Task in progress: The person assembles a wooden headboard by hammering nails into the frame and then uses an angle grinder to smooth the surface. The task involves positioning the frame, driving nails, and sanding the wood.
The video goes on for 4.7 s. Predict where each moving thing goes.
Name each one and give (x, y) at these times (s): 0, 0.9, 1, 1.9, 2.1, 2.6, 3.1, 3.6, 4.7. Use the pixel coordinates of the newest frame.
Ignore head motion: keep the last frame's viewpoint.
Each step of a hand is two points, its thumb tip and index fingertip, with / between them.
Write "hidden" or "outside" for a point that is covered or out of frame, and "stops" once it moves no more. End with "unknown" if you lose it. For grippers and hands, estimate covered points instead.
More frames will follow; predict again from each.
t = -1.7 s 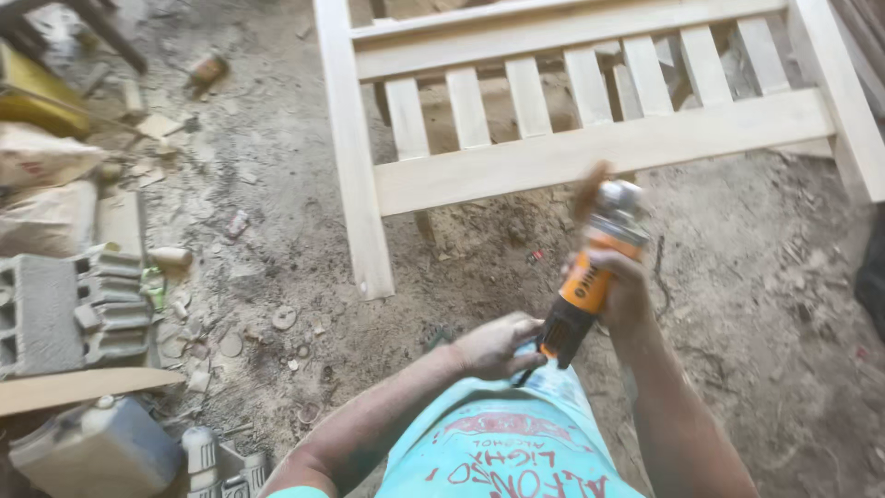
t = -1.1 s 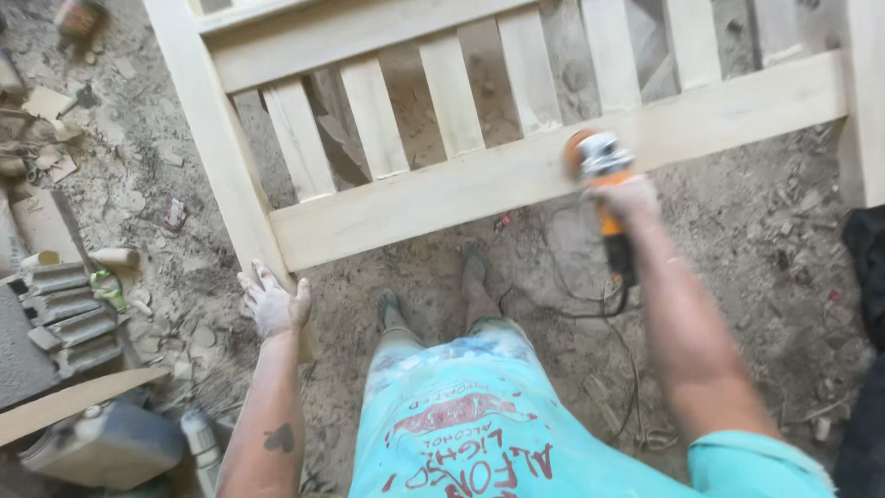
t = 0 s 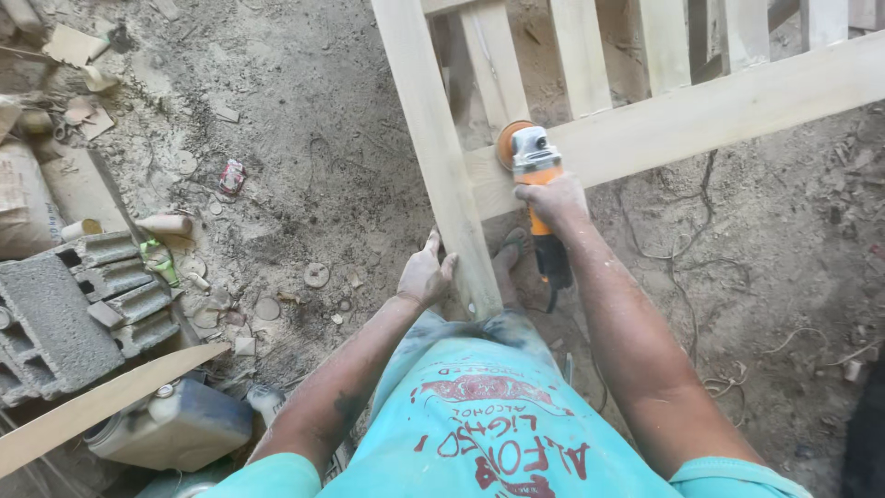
orange angle grinder: (541, 194) (561, 233) (600, 224) (553, 231) (650, 208) (861, 138) (704, 145) (618, 169) (530, 197)
left hand: (452, 256)/(430, 227) (447, 196)/(422, 149) (450, 194)/(426, 147) (458, 207)/(441, 156) (501, 207)/(487, 161) (608, 172)/(577, 135) (537, 166)/(505, 140) (537, 175)/(499, 152) (477, 241)/(464, 221)
right hand: (521, 190)/(532, 189) (549, 232)/(564, 223) (579, 220)/(593, 211) (548, 241)/(565, 233) (625, 208)/(639, 205) (835, 119)/(848, 111) (685, 149)/(692, 139) (609, 189)/(621, 172) (527, 211)/(539, 196)

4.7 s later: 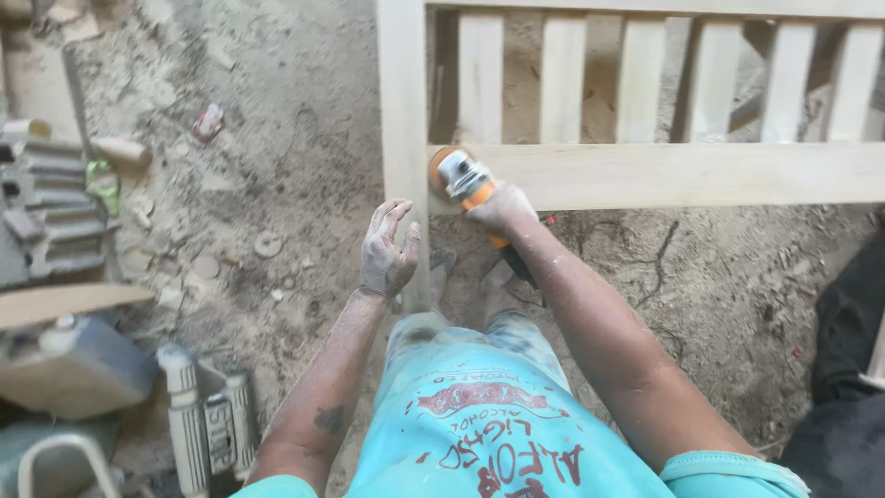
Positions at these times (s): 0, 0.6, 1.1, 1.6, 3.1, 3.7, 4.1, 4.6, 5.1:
orange angle grinder: (484, 203) (727, 201) outside outside (844, 188) outside (877, 190) (584, 211) (662, 238)
left hand: (415, 224)/(408, 202) (554, 190)/(534, 151) (719, 192)/(707, 153) (739, 189)/(727, 147) (630, 206)/(602, 170) (565, 194)/(520, 181) (656, 228)/(643, 193) (500, 245)/(480, 202) (447, 254)/(423, 219)
right hand: (477, 215)/(493, 205) (708, 194)/(717, 192) (877, 189)/(880, 188) outside (826, 187)/(835, 181) (874, 209)/(880, 202) (852, 178)/(864, 173) (578, 222)/(585, 207) (639, 238)/(652, 232)

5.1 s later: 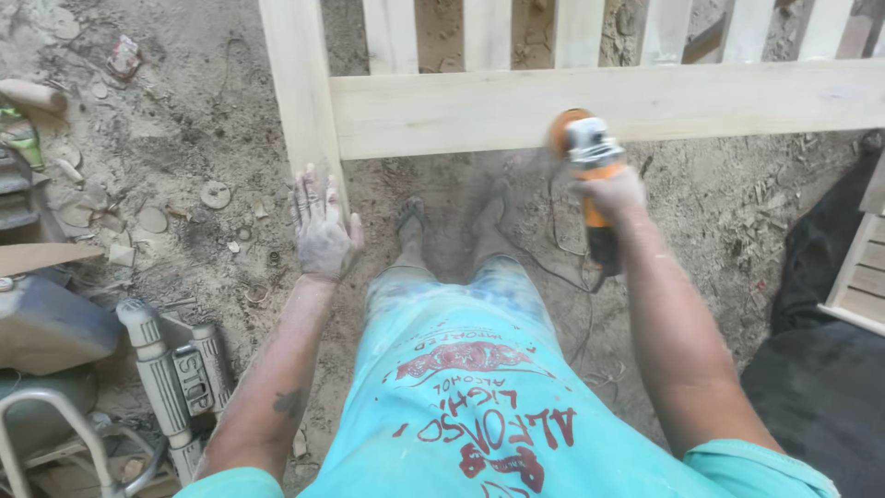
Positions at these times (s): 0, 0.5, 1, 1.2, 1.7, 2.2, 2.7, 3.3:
orange angle grinder: (596, 184) (667, 121) (799, 116) (864, 114) outside (848, 132) outside outside
left hand: (357, 209)/(327, 171) (449, 98)/(396, 68) (594, 129)/(592, 83) (642, 124)/(659, 87) (722, 108)/(737, 69) (768, 95)/(772, 60) outside outside
right hand: (571, 184)/(588, 177) (641, 119)/(655, 90) (768, 109)/(784, 97) (841, 91)/(841, 90) (868, 116)/(879, 111) (846, 116)/(843, 114) outside outside

